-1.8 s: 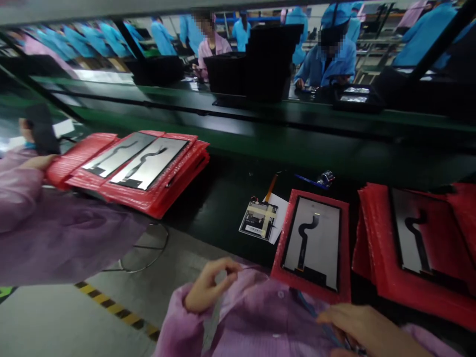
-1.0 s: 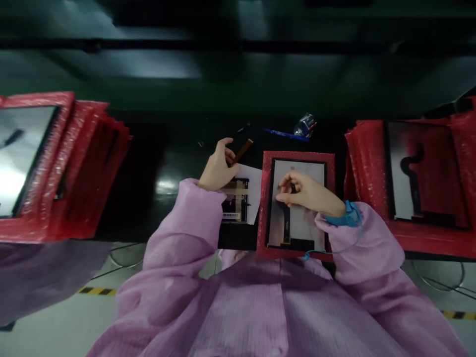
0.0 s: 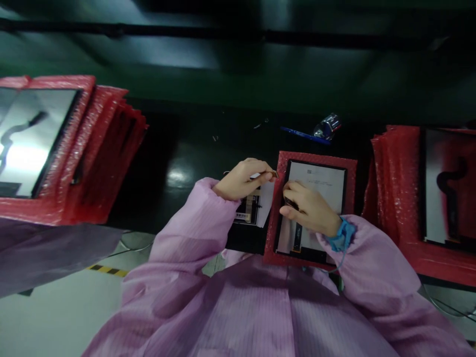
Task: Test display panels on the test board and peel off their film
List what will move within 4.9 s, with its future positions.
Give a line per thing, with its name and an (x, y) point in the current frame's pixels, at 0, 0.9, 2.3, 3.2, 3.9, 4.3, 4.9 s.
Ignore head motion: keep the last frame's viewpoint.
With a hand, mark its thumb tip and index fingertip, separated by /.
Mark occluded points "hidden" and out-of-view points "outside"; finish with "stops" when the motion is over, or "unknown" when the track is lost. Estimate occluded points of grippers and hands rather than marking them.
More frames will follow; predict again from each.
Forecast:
orange test board ribbon cable: (266, 176) (273, 192) hidden hidden hidden (259, 196) (259, 196)
left hand: (271, 174)/(272, 181) (272, 192)/(269, 199) (274, 199)/(269, 203) (275, 204)/(275, 205) (276, 195)/(275, 195) (254, 229)/(260, 216) (255, 225)/(258, 209)
right hand: (279, 208)/(290, 207) (282, 201)/(287, 205) (280, 205)/(285, 209) (281, 206)/(285, 208) (281, 207)/(283, 207) (284, 198)/(286, 194) (285, 195)/(289, 195)

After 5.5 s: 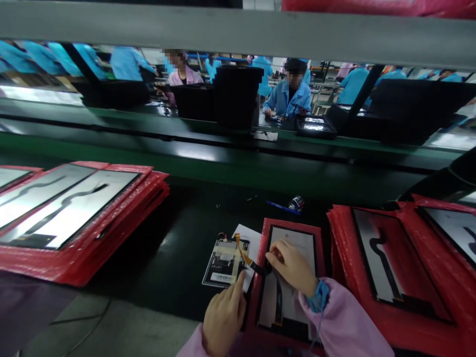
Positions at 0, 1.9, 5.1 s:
display panel with black flex cable: (287, 283) (290, 266) hidden
right hand: (268, 253)/(272, 256) (263, 267)/(265, 265) unknown

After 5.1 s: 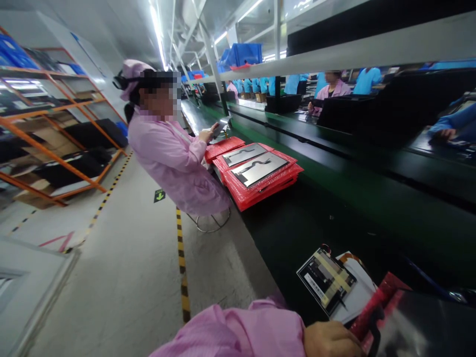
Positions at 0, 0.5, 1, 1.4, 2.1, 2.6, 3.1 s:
display panel with black flex cable: hidden hidden outside (405, 355) outside outside (413, 352)
left hand: outside outside (364, 317)/(377, 310) (391, 326)/(413, 315) (333, 316)/(345, 304) (340, 312)/(350, 307) (414, 336)/(420, 300)

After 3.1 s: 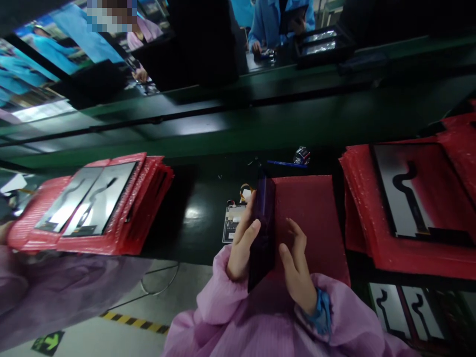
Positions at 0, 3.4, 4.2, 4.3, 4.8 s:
display panel with black flex cable: (262, 228) (266, 199) (271, 199) (270, 196) (272, 200)
left hand: (258, 219)/(255, 192) (235, 205)/(249, 197) (239, 207)/(250, 197) (241, 206)/(250, 197) (246, 204)/(262, 196)
right hand: (283, 246)/(290, 222) (294, 194)/(296, 202) (299, 222)/(303, 227) (274, 193)/(282, 197) (265, 148)/(266, 159)

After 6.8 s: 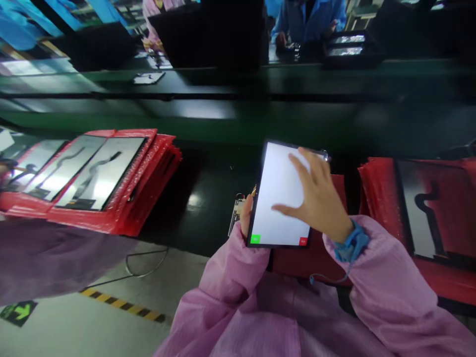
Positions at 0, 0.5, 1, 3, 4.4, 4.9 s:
display panel with black flex cable: (286, 195) (285, 195) (294, 206) (321, 215) (309, 209) (308, 209)
left hand: (250, 194)/(278, 190) (257, 197)/(278, 194) (300, 212)/(300, 186) (282, 246)/(284, 224) (273, 207)/(273, 212) (274, 205)/(272, 212)
right hand: (273, 202)/(291, 156) (308, 195)/(311, 176) (312, 211)/(301, 178) unknown

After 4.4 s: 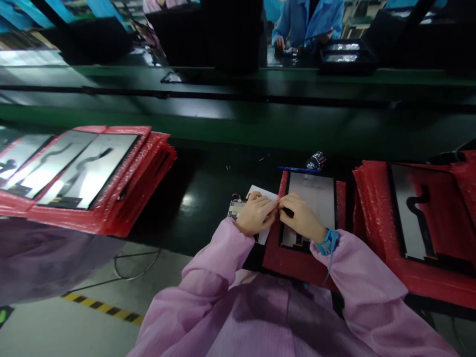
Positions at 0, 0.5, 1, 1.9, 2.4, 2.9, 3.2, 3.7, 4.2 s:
display panel with black flex cable: (309, 210) (308, 211) (309, 213) (316, 220) (311, 236) (193, 196) (208, 189) (206, 193) (206, 193)
red bubble wrap sleeve: (305, 230) (305, 230) (308, 231) (313, 234) (307, 246) (192, 209) (206, 200) (201, 203) (201, 203)
red bubble wrap sleeve: (427, 225) (427, 225) (427, 225) (427, 225) (427, 225) (427, 225) (427, 225) (427, 225) (443, 236)
left hand: (274, 209)/(273, 213) (275, 207)/(272, 213) (295, 253)/(295, 228) (296, 259)/(292, 223) (279, 259)/(281, 245) (171, 209)/(173, 202) (184, 194)/(186, 195) (230, 237)/(232, 225) (313, 273)/(325, 265)
right hand: (280, 211)/(280, 213) (278, 209)/(281, 212) (327, 180)/(325, 173) (344, 178)/(347, 179) (355, 184)/(355, 182) (267, 187)/(269, 169) (259, 169)/(263, 155) (272, 183)/(284, 165) (396, 262)/(403, 252)

